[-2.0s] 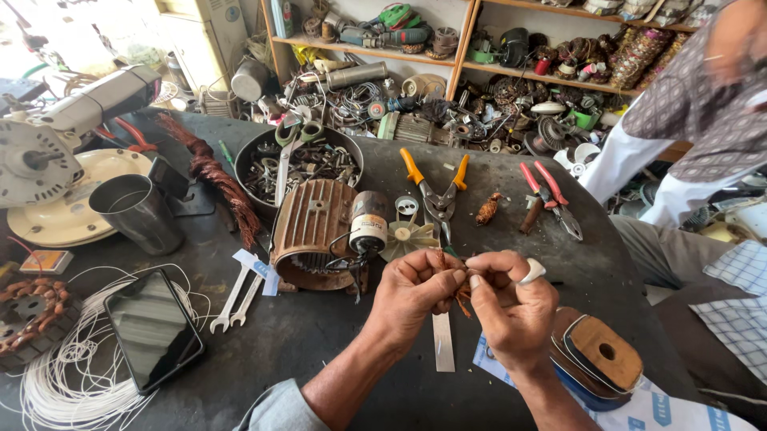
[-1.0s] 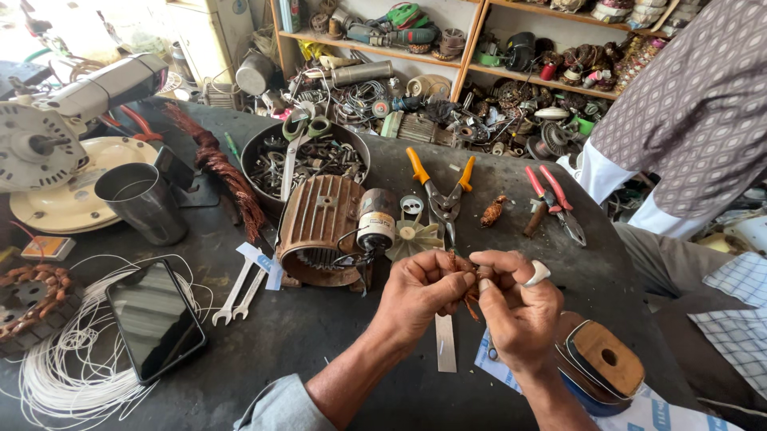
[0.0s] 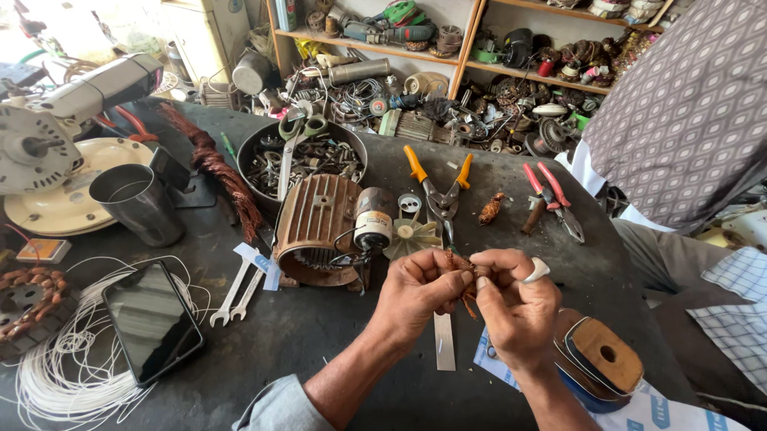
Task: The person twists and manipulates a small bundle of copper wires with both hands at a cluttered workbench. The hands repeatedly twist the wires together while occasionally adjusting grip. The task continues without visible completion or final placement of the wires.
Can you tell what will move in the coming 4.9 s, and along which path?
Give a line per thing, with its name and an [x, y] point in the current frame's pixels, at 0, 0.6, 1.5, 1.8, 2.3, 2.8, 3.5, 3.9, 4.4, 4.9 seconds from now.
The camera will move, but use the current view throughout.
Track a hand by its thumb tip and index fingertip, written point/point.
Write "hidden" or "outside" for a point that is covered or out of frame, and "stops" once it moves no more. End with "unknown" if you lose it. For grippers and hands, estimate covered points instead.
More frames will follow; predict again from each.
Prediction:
left hand: [465, 274]/[461, 279] [466, 275]/[460, 280] [464, 274]/[452, 266] [468, 278]/[455, 267] [462, 271]/[448, 264] [467, 276]/[449, 267] [464, 278]/[449, 268] [461, 272]/[452, 261] [459, 274]/[445, 264] [461, 276]/[453, 263]
right hand: [482, 282]/[477, 259] [483, 281]/[478, 262] [478, 272]/[472, 256] [480, 271]/[473, 268] [481, 271]/[477, 264] [479, 274]/[478, 260] [479, 275]/[473, 261] [482, 266]/[474, 263] [482, 272]/[473, 258] [474, 274]/[472, 270]

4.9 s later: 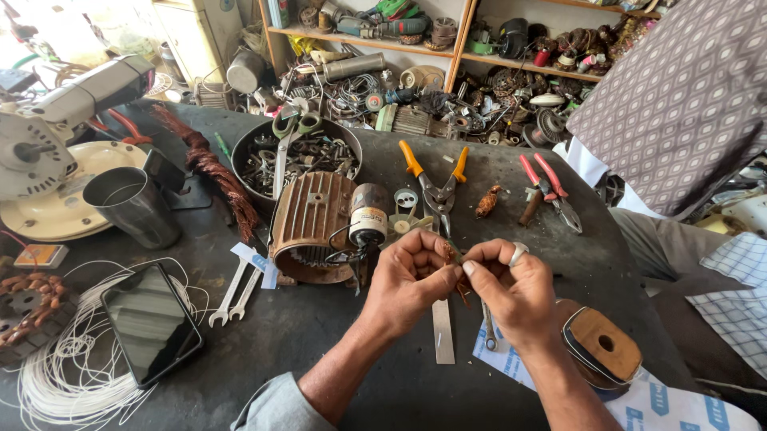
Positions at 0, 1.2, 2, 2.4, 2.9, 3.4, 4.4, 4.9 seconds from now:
right hand: [471, 267]/[468, 263] [473, 264]/[473, 246] [468, 271]/[464, 242] [467, 271]/[472, 252] [467, 275]/[464, 248] [467, 274]/[468, 246] [466, 273]/[470, 250] [466, 272]/[469, 256]

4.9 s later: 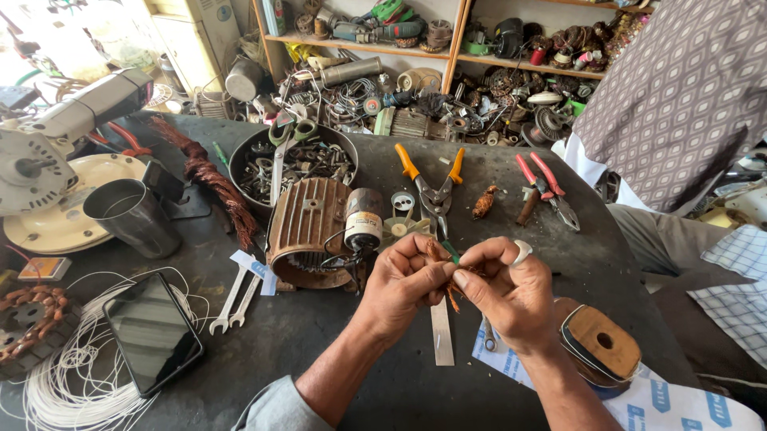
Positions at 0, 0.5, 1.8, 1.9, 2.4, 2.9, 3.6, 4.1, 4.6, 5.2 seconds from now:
left hand: [448, 265]/[440, 263] [452, 269]/[442, 249] [446, 263]/[418, 264] [446, 266]/[418, 266] [457, 273]/[426, 272] [448, 268]/[420, 267] [451, 270]/[419, 266] [452, 270]/[422, 268] [459, 277]/[428, 273] [447, 263]/[422, 263]
right hand: [462, 275]/[464, 258] [469, 266]/[473, 244] [467, 278]/[462, 248] [467, 277]/[459, 252] [467, 269]/[461, 265] [471, 269]/[468, 269] [475, 273]/[465, 251] [474, 267]/[462, 251] [467, 267]/[463, 266] [473, 261]/[467, 259]

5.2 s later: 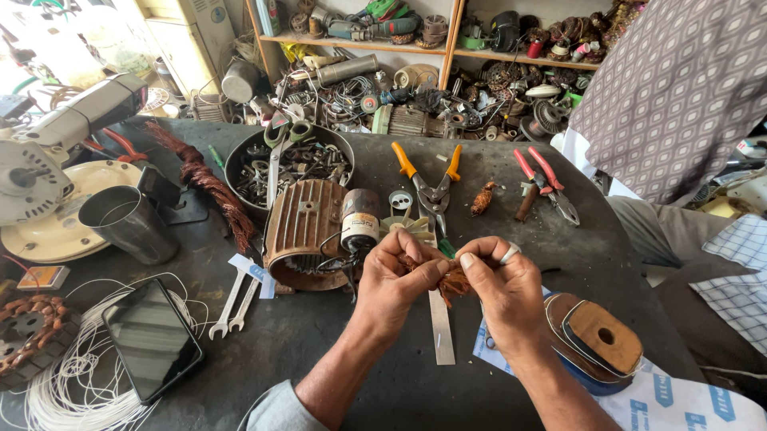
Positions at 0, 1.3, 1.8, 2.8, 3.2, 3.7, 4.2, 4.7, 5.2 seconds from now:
small copper wire bundle: [448, 279] [446, 286] [450, 286] [452, 288] [454, 289] [448, 294] [448, 298] [455, 296] [457, 298]
left hand: [441, 262]/[416, 263] [445, 271]/[417, 266] [446, 272]/[418, 266] [448, 275]/[422, 270] [451, 278]/[424, 271] [451, 279]/[424, 273] [451, 281]/[425, 272] [454, 283]/[429, 272] [457, 286]/[431, 275]
right hand: [468, 260]/[461, 257] [474, 271]/[454, 261] [476, 272]/[454, 265] [479, 278]/[454, 267] [477, 270]/[458, 250] [464, 275]/[453, 267] stops

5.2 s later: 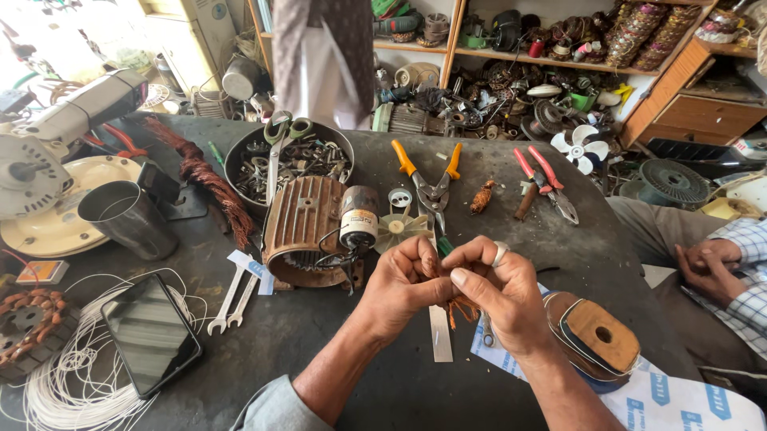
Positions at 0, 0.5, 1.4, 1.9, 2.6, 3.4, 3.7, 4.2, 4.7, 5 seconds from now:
small copper wire bundle: [455, 296] [459, 296] [454, 297] [454, 294] [459, 286] [450, 290] [456, 282] [449, 285] [437, 281] [435, 282]
right hand: [460, 273]/[451, 265] [465, 271]/[459, 269] [464, 270]/[457, 263] [458, 266]/[453, 266] [471, 256]/[464, 247] [464, 317]/[453, 273] [468, 300]/[455, 278] [465, 285]/[456, 278] [457, 291]/[445, 272] [466, 286]/[464, 283]

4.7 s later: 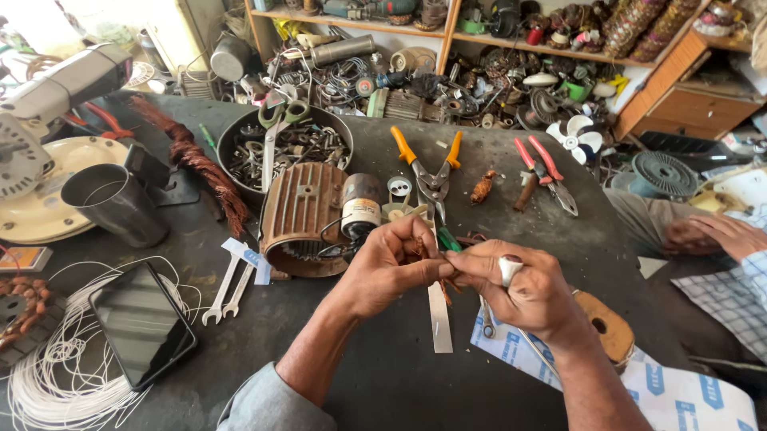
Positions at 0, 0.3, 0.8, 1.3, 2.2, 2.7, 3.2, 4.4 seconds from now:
small copper wire bundle: [439, 267] [436, 269] [447, 272] [464, 278] [401, 261] [422, 272] [438, 274] [386, 267]
left hand: [444, 268]/[430, 258] [449, 278]/[430, 267] [451, 275]/[441, 261] [462, 276]/[450, 255] [400, 269]/[388, 259] [410, 273]/[402, 254] [443, 277]/[424, 260] [395, 261]/[373, 248]
right hand: [459, 277]/[448, 258] [467, 273]/[465, 269] [489, 288]/[477, 270] [496, 300]/[489, 256] [428, 268]/[427, 235] [430, 255]/[428, 277] [450, 295]/[442, 264] [416, 264]/[420, 266]

